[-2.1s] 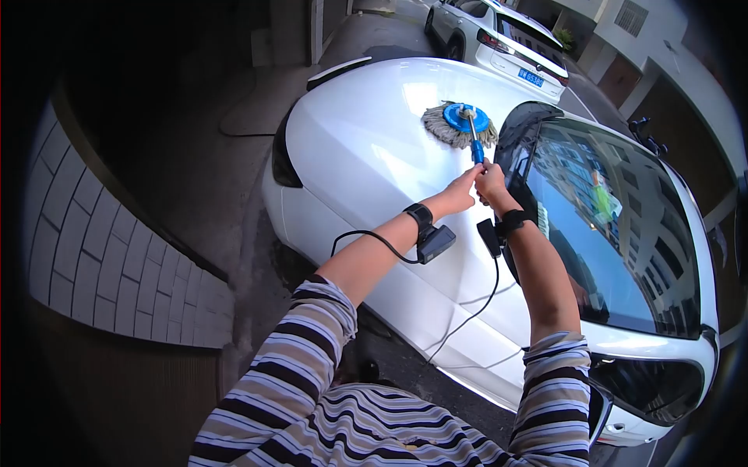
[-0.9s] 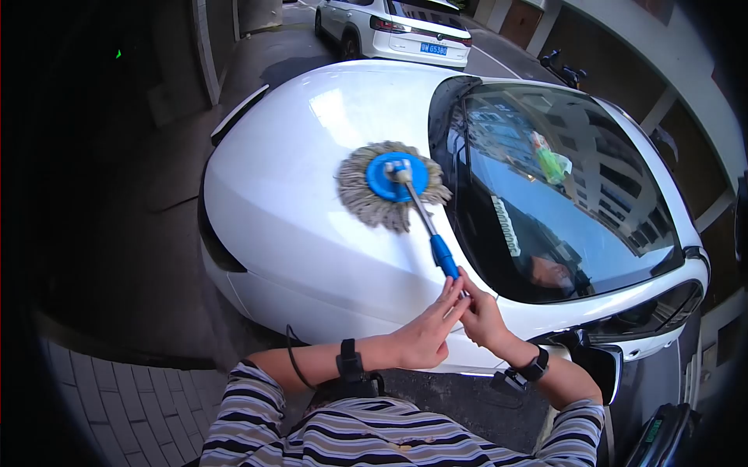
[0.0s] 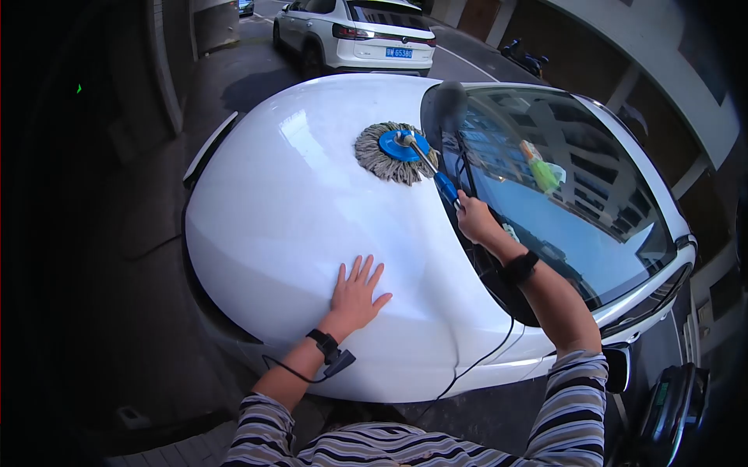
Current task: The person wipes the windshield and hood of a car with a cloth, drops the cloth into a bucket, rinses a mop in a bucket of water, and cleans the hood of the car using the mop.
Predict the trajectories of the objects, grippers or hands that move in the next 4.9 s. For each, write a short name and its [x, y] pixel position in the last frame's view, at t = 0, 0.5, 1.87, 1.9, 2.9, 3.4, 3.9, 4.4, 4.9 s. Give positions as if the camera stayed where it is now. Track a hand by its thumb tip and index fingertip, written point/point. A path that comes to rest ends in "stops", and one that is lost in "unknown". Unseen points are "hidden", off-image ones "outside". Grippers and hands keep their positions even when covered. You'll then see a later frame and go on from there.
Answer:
blue round-head string mop with metal handle: [413, 145] [409, 102] [418, 166] [418, 166] [385, 104] [361, 161] [435, 219] [344, 248] [203, 223]
left hand: [387, 294]/[381, 266] [386, 287]/[381, 259] [400, 255]/[383, 224] [401, 256]/[385, 224] [401, 256]/[387, 224] [397, 259]/[389, 232] [519, 295]/[534, 267] [477, 289]/[468, 266] [279, 246]/[270, 230]
right hand: [461, 212]/[461, 192] [429, 128]/[429, 130] [485, 269]/[485, 236] [487, 271]/[487, 239] [400, 139]/[396, 131] [443, 220]/[431, 198] [558, 300]/[545, 274] [511, 297]/[487, 271] [300, 251]/[283, 235]

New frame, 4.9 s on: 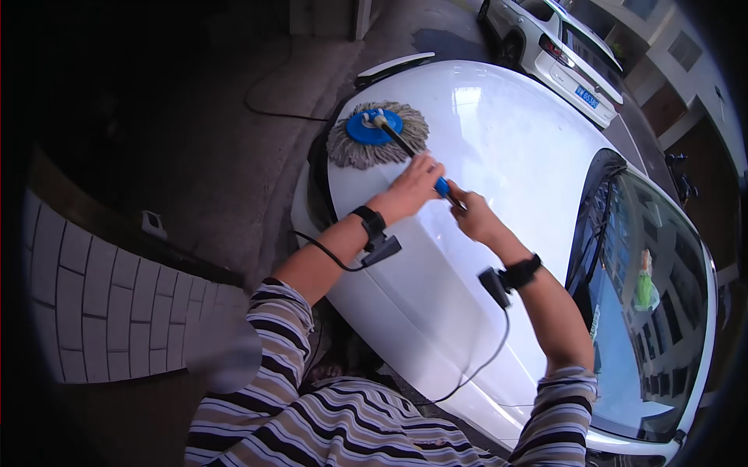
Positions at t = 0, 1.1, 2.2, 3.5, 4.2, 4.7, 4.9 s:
blue round-head string mop with metal handle: [385, 126] [528, 167] [443, 150] [408, 85] [481, 119] [469, 107] [435, 109]
left hand: [439, 192]/[441, 174] [544, 262]/[556, 242] [501, 246]/[506, 236] [428, 130]/[434, 125] [510, 205]/[517, 194] [493, 176]/[494, 171] [468, 174]/[467, 173]
right hand: [455, 209]/[449, 186] [549, 285]/[557, 263] [507, 266]/[508, 239] [428, 135]/[428, 135] [512, 218]/[518, 205] [485, 178]/[483, 180] [465, 181]/[462, 181]

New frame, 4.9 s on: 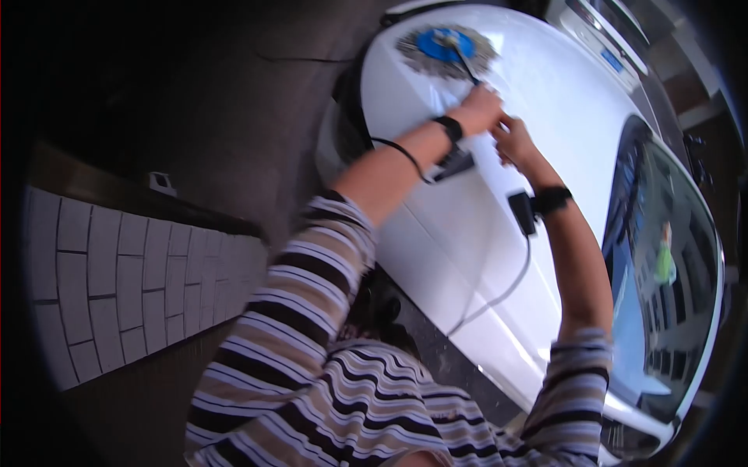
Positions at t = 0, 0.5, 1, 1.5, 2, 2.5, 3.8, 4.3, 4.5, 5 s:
blue round-head string mop with metal handle: [456, 49] [440, 142] [476, 209] [444, 98] [417, 65] [438, 85] [426, 57] [418, 48] [415, 45] [422, 45]
left hand: [492, 119]/[491, 117] [514, 242]/[520, 232] [532, 336]/[540, 325] [444, 233]/[449, 230] [381, 165]/[416, 155] [402, 168]/[399, 168] [325, 83]/[320, 91] [345, 54]/[342, 75] [347, 54]/[347, 67] [359, 56]/[352, 65]
right hand: [489, 125]/[486, 124] [526, 272]/[524, 242] [539, 359]/[546, 332] [436, 258]/[442, 256] [386, 180]/[385, 190] [386, 175]/[378, 176] [435, 67]/[428, 70] [361, 66]/[352, 70] [365, 63]/[359, 66] [385, 60]/[379, 65]

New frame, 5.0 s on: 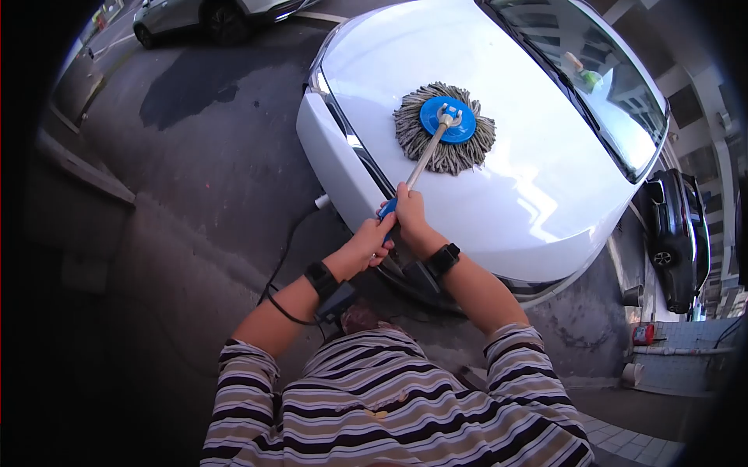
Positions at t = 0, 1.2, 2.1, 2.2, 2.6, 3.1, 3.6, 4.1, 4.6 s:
blue round-head string mop with metal handle: [443, 127] [402, 99] [407, 97] [408, 95] [398, 78] [307, 50] [337, 41] [354, 52] [351, 59]
left hand: [394, 214]/[394, 232] [320, 152]/[309, 162] [323, 137]/[314, 151] [323, 137]/[317, 149] [295, 108]/[288, 120] [240, 76]/[238, 85] [254, 67]/[256, 71] [271, 68]/[266, 74] [283, 72]/[279, 76]
right hand: [399, 183]/[394, 195] [380, 124]/[373, 135] [372, 126]/[366, 134] [371, 127]/[367, 134] [392, 106]/[387, 115] [291, 75]/[285, 80] [324, 67]/[318, 71] [344, 65]/[342, 69] [350, 71]/[349, 77]

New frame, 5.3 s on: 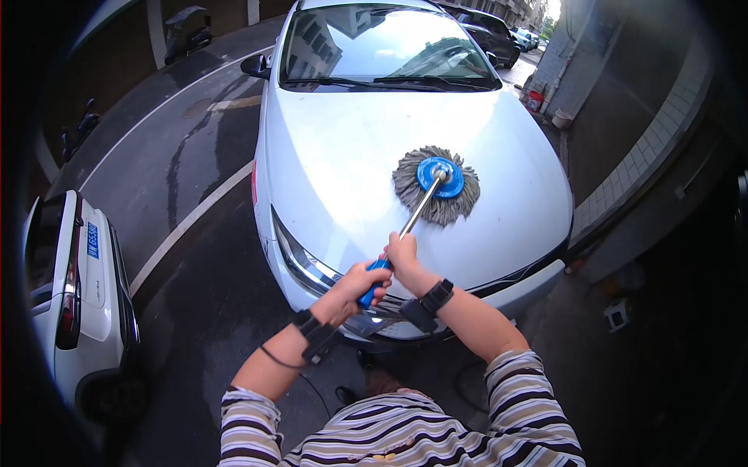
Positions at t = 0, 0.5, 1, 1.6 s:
blue round-head string mop with metal handle: [438, 181] [440, 111] [409, 90] [315, 86]
left hand: [391, 273]/[387, 274] [421, 160]/[418, 162] [398, 136]/[396, 137] [309, 137]/[309, 137]
right hand: [390, 234]/[387, 242] [414, 146]/[410, 150] [392, 125]/[391, 129] [307, 125]/[307, 130]

